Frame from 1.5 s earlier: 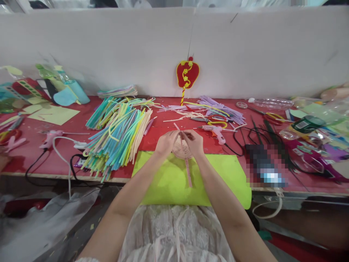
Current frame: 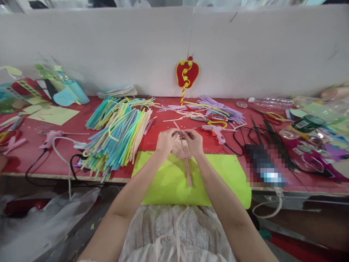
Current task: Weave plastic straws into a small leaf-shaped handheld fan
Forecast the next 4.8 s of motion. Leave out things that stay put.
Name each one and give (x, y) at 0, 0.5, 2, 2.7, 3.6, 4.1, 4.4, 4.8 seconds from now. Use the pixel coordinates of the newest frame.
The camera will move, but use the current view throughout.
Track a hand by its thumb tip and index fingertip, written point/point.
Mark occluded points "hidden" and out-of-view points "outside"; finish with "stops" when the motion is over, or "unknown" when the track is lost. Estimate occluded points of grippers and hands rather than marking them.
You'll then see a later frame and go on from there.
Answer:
left hand: (178, 135)/(181, 132) (177, 133)/(180, 129) (174, 140)/(177, 139) stops
right hand: (183, 132)/(181, 132) (184, 132)/(182, 132) (180, 138)/(178, 137) stops

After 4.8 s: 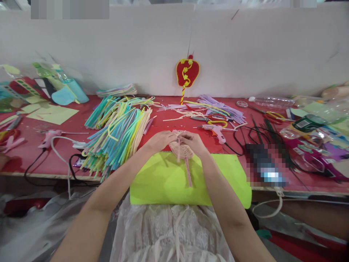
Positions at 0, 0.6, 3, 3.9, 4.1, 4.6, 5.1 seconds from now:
pink pipe cleaner: (179, 137) (181, 133) (169, 124) (183, 129) stops
right hand: (180, 138)/(178, 138) (185, 132)/(183, 131) unknown

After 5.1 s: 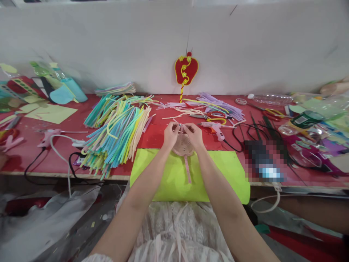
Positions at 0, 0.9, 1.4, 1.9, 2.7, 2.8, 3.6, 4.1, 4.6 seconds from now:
left hand: (179, 125)/(180, 126) (179, 135)/(182, 132) (180, 135)/(182, 133) (180, 134)/(181, 133) (179, 134)/(180, 132) (179, 132)/(180, 130) stops
right hand: (185, 127)/(183, 126) (182, 132)/(181, 133) (182, 131)/(181, 132) (182, 131)/(181, 131) (182, 131)/(181, 131) (183, 130)/(181, 130) stops

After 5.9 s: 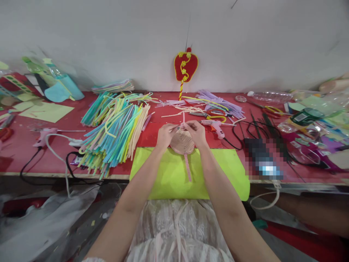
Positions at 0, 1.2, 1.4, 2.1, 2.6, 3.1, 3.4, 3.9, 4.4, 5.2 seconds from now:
right hand: (186, 125)/(185, 125) (184, 125)/(181, 125) (182, 127)/(180, 125) (178, 131)/(178, 122) (178, 131)/(177, 123) (178, 130)/(177, 125) (180, 128)/(178, 125) (180, 129)/(178, 126) (181, 129)/(179, 127) (181, 129)/(179, 129)

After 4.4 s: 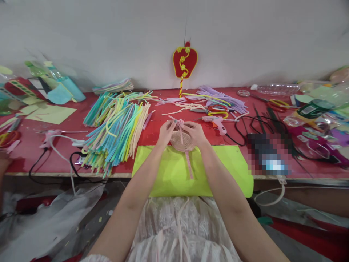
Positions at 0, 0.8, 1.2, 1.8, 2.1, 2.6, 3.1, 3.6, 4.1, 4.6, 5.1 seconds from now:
left hand: (177, 122)/(178, 125) (178, 123)/(178, 125) (179, 125)/(178, 125) (181, 130)/(183, 127) (180, 128)/(183, 123) (171, 120)/(171, 120) (177, 123)/(176, 123) (181, 130)/(184, 129) (174, 121)/(179, 123) (180, 128)/(179, 126) (180, 129)/(178, 126)
right hand: (181, 126)/(180, 125) (181, 126)/(179, 127) (181, 127)/(179, 126) (187, 121)/(182, 126) (186, 121)/(182, 123) (184, 123)/(180, 125) (186, 121)/(179, 126) (186, 123)/(184, 124) stops

